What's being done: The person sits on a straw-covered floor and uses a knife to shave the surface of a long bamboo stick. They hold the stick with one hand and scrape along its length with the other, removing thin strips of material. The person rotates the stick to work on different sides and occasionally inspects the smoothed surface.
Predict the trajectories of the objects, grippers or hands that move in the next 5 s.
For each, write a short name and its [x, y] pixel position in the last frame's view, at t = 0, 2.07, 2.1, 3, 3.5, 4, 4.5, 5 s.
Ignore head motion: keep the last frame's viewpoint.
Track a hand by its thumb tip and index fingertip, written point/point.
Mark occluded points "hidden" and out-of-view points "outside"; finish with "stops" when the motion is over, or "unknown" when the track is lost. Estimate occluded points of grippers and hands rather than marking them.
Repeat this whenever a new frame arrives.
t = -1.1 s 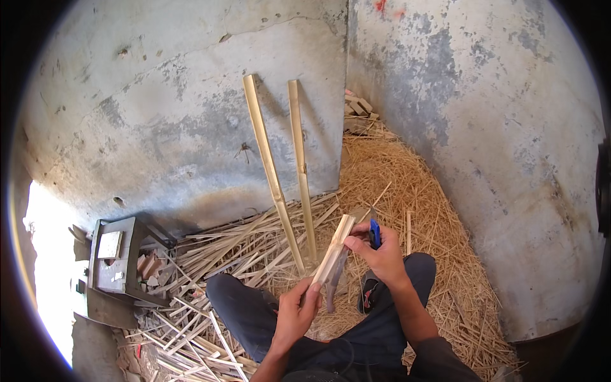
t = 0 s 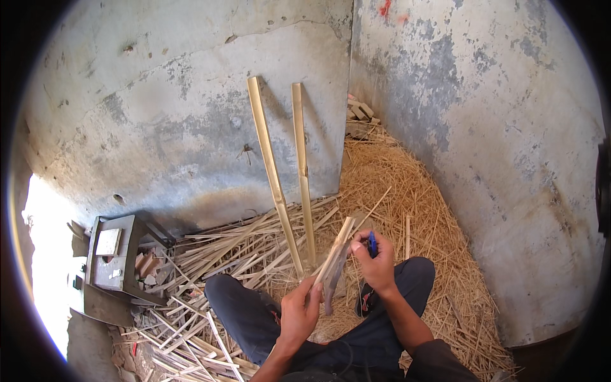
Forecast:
split bamboo stick: [328, 262] [327, 262] [327, 261] [330, 270] [330, 267] [333, 267] [328, 271] [324, 277]
blue-handled knife: [372, 243] [375, 239] [373, 246] [377, 234] [368, 237] [364, 243] [361, 235] [405, 185]
left hand: [317, 285]/[320, 282] [307, 301]/[306, 308] [308, 300]/[306, 306] [322, 294]/[310, 299] [324, 294]/[311, 299] [321, 297]/[312, 301] [314, 301]/[311, 309] [304, 310]/[297, 318]
right hand: [352, 242]/[351, 243] [365, 248]/[366, 233] [363, 252]/[365, 238] [368, 242]/[376, 229] [362, 243]/[370, 231] [358, 252]/[366, 238] [357, 243]/[365, 231] [400, 185]/[402, 188]

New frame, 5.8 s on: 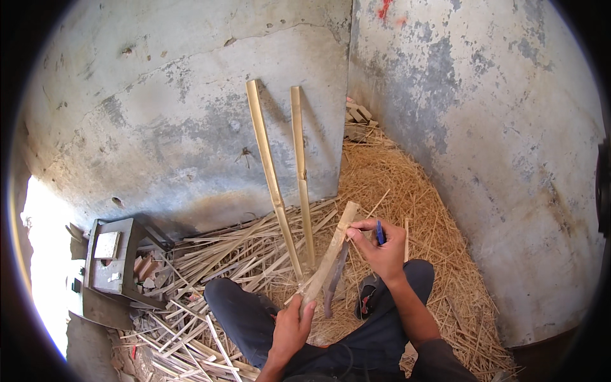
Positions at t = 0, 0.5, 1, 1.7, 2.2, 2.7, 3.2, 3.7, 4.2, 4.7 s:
split bamboo stick: [325, 268] [326, 266] [321, 263] [333, 278] [336, 271] [338, 273] [331, 268] [326, 270] [319, 274] [321, 277]
blue-handled knife: [379, 232] [387, 228] [363, 223] [391, 218] [378, 226] [362, 254] [355, 252] [350, 247] [350, 257] [345, 257]
left hand: [313, 304]/[304, 307] [315, 304]/[306, 305] [310, 298]/[303, 304] [309, 296]/[320, 318] [328, 285]/[343, 299] [335, 289]/[326, 291] [327, 286]/[319, 288] [322, 288]/[313, 292] stops
right hand: [352, 232]/[356, 225] [355, 230]/[359, 229] [347, 225]/[351, 209] [361, 227]/[357, 210] [367, 235]/[366, 218] [358, 264]/[366, 247] [354, 259]/[360, 245] [354, 251]/[359, 242] [344, 265]/[349, 251] [340, 267]/[350, 252]

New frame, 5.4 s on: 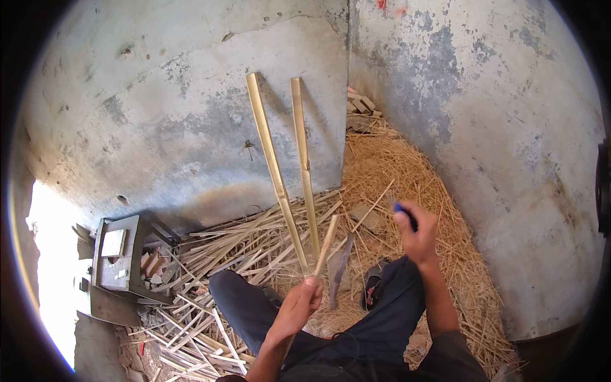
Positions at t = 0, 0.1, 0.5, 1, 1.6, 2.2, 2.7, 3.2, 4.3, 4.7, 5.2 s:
blue-handled knife: [401, 210] [375, 233] [347, 258] [353, 247] [355, 232] [353, 247] [349, 251] [351, 245] [350, 244] [342, 248] [382, 220]
left hand: [310, 277]/[317, 299] [313, 275]/[321, 297] [326, 277]/[328, 288] [328, 278]/[325, 282] [318, 279]/[318, 287] [311, 277]/[322, 301] [323, 281]/[319, 287] [326, 278]/[321, 285] [308, 279]/[317, 300] [315, 283]/[319, 292] [310, 287]/[313, 305]
right hand: [394, 214]/[397, 204] [368, 241]/[374, 226] [342, 268]/[351, 251] [348, 255]/[358, 241] [354, 238]/[361, 225] [347, 257]/[356, 242] [344, 262]/[352, 245] [344, 252]/[354, 239] [343, 255]/[352, 238] [337, 257]/[345, 241] [374, 226]/[379, 215]

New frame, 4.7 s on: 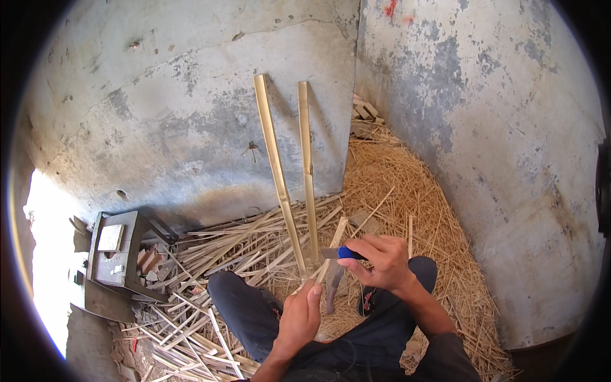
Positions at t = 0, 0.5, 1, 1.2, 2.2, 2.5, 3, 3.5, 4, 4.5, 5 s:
split bamboo stick: [324, 270] [323, 274] [326, 273] [331, 286] [315, 271] [323, 270] [328, 270] [326, 273] [326, 275] [323, 271] [317, 271]
blue-handled knife: [345, 252] [385, 226] [347, 250] [398, 197] [383, 233] [354, 252] [352, 255] [348, 258] [350, 257] [349, 250] [379, 232]
left hand: [317, 287]/[320, 296] [311, 290]/[313, 309] [318, 285]/[320, 304] [315, 302]/[316, 320] [307, 276]/[316, 296] [313, 278]/[319, 297] [325, 285]/[317, 294] [322, 286]/[319, 298] [325, 291]/[318, 297] [323, 287]/[314, 293] [312, 286]/[310, 296]
right hand: [340, 261]/[348, 246] [377, 231]/[382, 221] [343, 259]/[350, 245] [384, 209]/[390, 202] [376, 240]/[378, 234] [349, 261]/[357, 247] [346, 266]/[356, 250] [341, 269]/[349, 254] [345, 267]/[354, 250] [345, 259]/[354, 246] [368, 238]/[375, 227]

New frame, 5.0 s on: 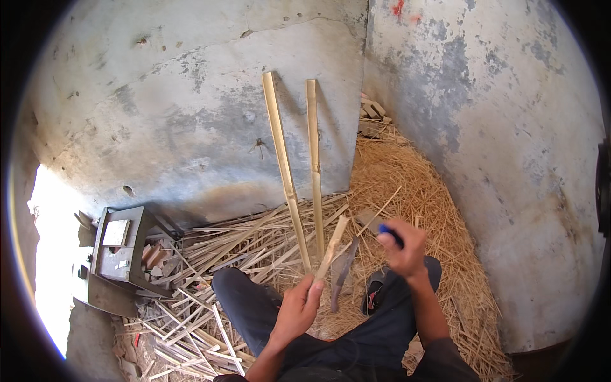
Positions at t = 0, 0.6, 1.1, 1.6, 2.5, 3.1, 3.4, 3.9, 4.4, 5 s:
split bamboo stick: [323, 268] [328, 267] [319, 263] [330, 283] [326, 275] [321, 272] [312, 282] [308, 291] [304, 293] [314, 253]
blue-handled knife: [386, 230] [352, 249] [396, 209] [381, 213] [380, 193] [371, 196] [352, 215] [346, 222] [349, 219] [387, 189]
left hand: [318, 284]/[315, 293] [328, 285]/[316, 289] [310, 279]/[320, 296] [332, 253]/[350, 271] [340, 227]/[344, 216] [335, 236]/[347, 243] [329, 233]/[339, 239] [332, 235]/[338, 242] [330, 237]/[338, 246] [316, 257]/[323, 268]
right hand: [375, 236]/[382, 225] [348, 258]/[356, 244] [391, 209]/[386, 206] [364, 218]/[356, 214] [357, 203]/[354, 196] [351, 204]/[348, 199] [350, 219]/[352, 211] [344, 231]/[347, 218] [346, 226]/[351, 214] [381, 191]/[383, 187]

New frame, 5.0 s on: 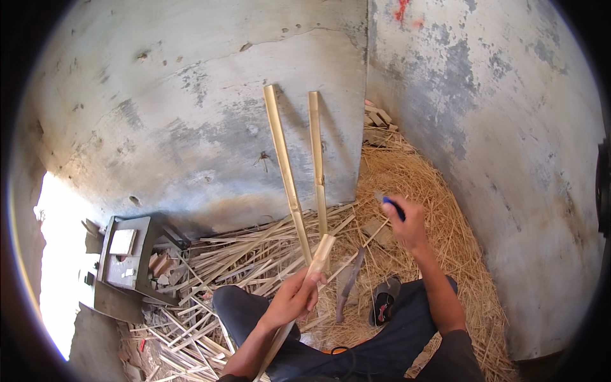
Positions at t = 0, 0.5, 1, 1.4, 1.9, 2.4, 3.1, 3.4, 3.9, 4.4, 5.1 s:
split bamboo stick: [315, 268] [322, 263] [323, 261] [323, 261] [320, 276] [325, 271] [331, 277] [336, 266] [330, 276] [329, 279] [338, 279]
blue-handled knife: [390, 202] [364, 232] [341, 256] [340, 253] [411, 188] [344, 265] [349, 275] [344, 275] [354, 265] [377, 250] [375, 259]
left hand: [317, 273]/[325, 283] [321, 267]/[330, 283] [323, 263]/[330, 276] [322, 262]/[327, 279] [315, 285]/[319, 305] [322, 276]/[328, 290] [321, 280]/[327, 302] [321, 278]/[324, 300] [319, 280]/[319, 306] [318, 284]/[321, 306] [326, 306]/[335, 294]
right hand: [383, 206]/[385, 201] [354, 241]/[360, 231] [339, 264]/[343, 250] [337, 262]/[342, 248] [400, 193]/[402, 194] [339, 275]/[348, 262] [342, 282]/[350, 269] [340, 283]/[347, 270] [347, 273]/[357, 260] [366, 251]/[361, 244] [362, 261]/[363, 251]

